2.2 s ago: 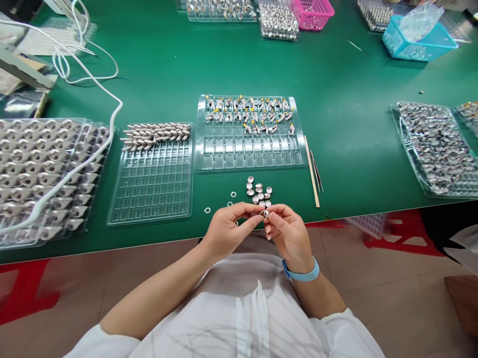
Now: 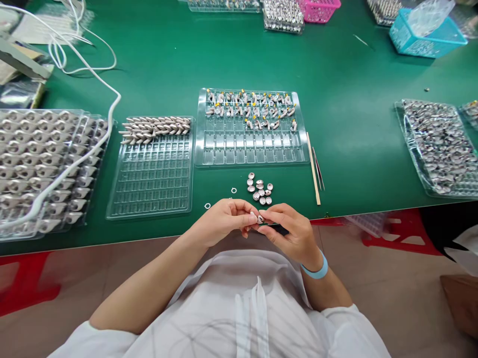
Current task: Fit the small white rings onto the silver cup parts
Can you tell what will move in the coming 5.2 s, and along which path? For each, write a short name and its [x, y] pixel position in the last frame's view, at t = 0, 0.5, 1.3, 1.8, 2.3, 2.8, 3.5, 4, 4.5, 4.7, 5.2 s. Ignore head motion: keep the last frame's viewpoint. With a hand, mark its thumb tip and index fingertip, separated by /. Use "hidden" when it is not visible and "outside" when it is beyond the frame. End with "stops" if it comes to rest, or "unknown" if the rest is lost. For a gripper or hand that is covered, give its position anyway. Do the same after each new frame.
left hand: [260, 217]/[260, 220] [260, 219]/[259, 222] [264, 218]/[261, 214] [260, 221]/[272, 217] [256, 220]/[270, 217] [266, 222]/[265, 207] [268, 219]/[261, 220] stops
right hand: [264, 230]/[260, 213] [266, 228]/[262, 218] [267, 224]/[266, 217] [268, 221]/[266, 217] [269, 224]/[267, 216] [270, 226]/[270, 218] [267, 230]/[265, 218] [268, 227]/[266, 217] [268, 225]/[266, 216] stops

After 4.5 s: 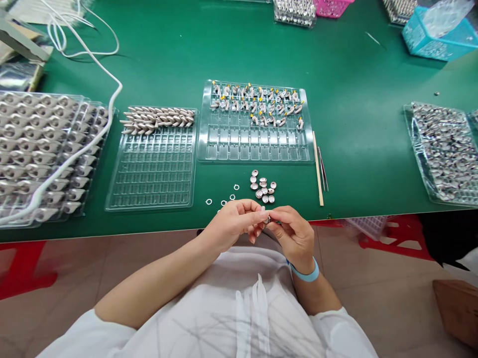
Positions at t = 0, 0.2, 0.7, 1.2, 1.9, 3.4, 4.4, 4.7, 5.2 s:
left hand: [272, 214]/[262, 220] [271, 212]/[263, 219] [269, 210]/[264, 219] [273, 211]/[263, 219] [267, 224]/[267, 217] [258, 225]/[269, 224] [259, 228]/[269, 225] [258, 227]/[269, 226] [256, 225]/[269, 224]

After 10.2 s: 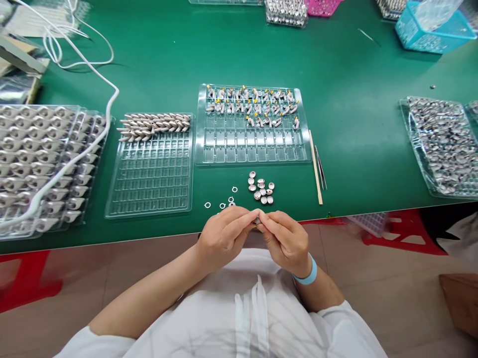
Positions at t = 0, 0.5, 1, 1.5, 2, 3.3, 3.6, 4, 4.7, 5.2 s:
small silver cup part with white ring: [258, 220] [259, 216] [259, 216] [257, 215] [258, 219] [259, 221] [260, 224] [261, 226] [261, 230] [260, 231]
left hand: [250, 222]/[262, 214] [250, 221]/[264, 213] [250, 221]/[262, 213] [250, 219]/[259, 215] [252, 223]/[259, 224] [255, 224]/[257, 220] [259, 229]/[256, 227] [258, 229]/[259, 229] [260, 232]/[258, 235] [259, 233]/[257, 237]
right hand: [264, 229]/[259, 216] [262, 224]/[259, 214] [262, 222]/[254, 211] [261, 221]/[252, 209] [263, 226]/[254, 211] [264, 227]/[257, 212] [265, 231]/[257, 215] [266, 233]/[258, 216] [267, 237]/[261, 220] [266, 240]/[261, 222]

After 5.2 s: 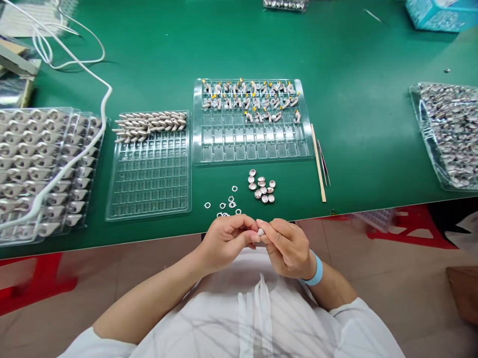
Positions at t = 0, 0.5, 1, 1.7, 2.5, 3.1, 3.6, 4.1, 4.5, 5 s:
small silver cup part with white ring: [261, 232] [259, 233] [261, 218] [264, 227] [262, 229] [260, 229] [261, 232] [261, 235] [261, 233] [259, 224]
left hand: [260, 233]/[258, 237] [259, 235]/[254, 240] [260, 219]/[258, 224] [260, 230]/[259, 232] [257, 231]/[262, 231] [257, 231]/[261, 234] [260, 234]/[260, 238] [260, 235]/[261, 241] [262, 234]/[262, 239] [260, 228]/[259, 229]
right hand: [267, 240]/[261, 223] [265, 240]/[258, 222] [266, 227]/[255, 209] [268, 232]/[260, 217] [267, 235]/[262, 219] [267, 236]/[259, 218] [266, 240]/[260, 222] [267, 242]/[260, 225] [267, 241]/[260, 223] [266, 232]/[258, 213]

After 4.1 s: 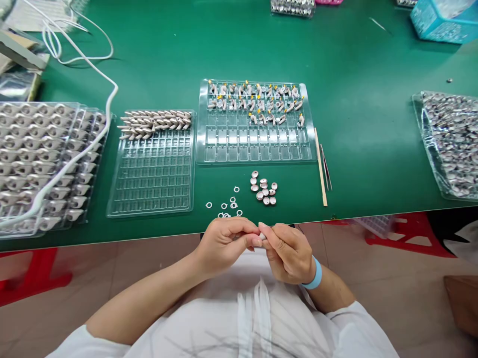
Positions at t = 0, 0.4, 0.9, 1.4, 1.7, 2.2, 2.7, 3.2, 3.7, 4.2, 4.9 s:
small silver cup part with white ring: [262, 237] [262, 235] [261, 226] [262, 227] [267, 224] [268, 222] [269, 225] [268, 226] stops
left hand: [261, 237]/[262, 243] [263, 236]/[263, 241] [262, 230]/[261, 231] [260, 231]/[268, 225] [263, 228]/[271, 221] [266, 227]/[270, 219] [257, 226]/[269, 225] [255, 229]/[268, 226] [254, 228]/[267, 225] [255, 232]/[269, 227] [253, 232]/[269, 228]
right hand: [268, 244]/[263, 227] [268, 244]/[262, 225] [268, 234]/[261, 215] [270, 233]/[264, 217] [274, 230]/[268, 215] [275, 226]/[271, 216] [275, 227]/[270, 219] [276, 225]/[271, 218] [274, 228]/[270, 219] [274, 230]/[269, 220] [273, 231]/[269, 221]

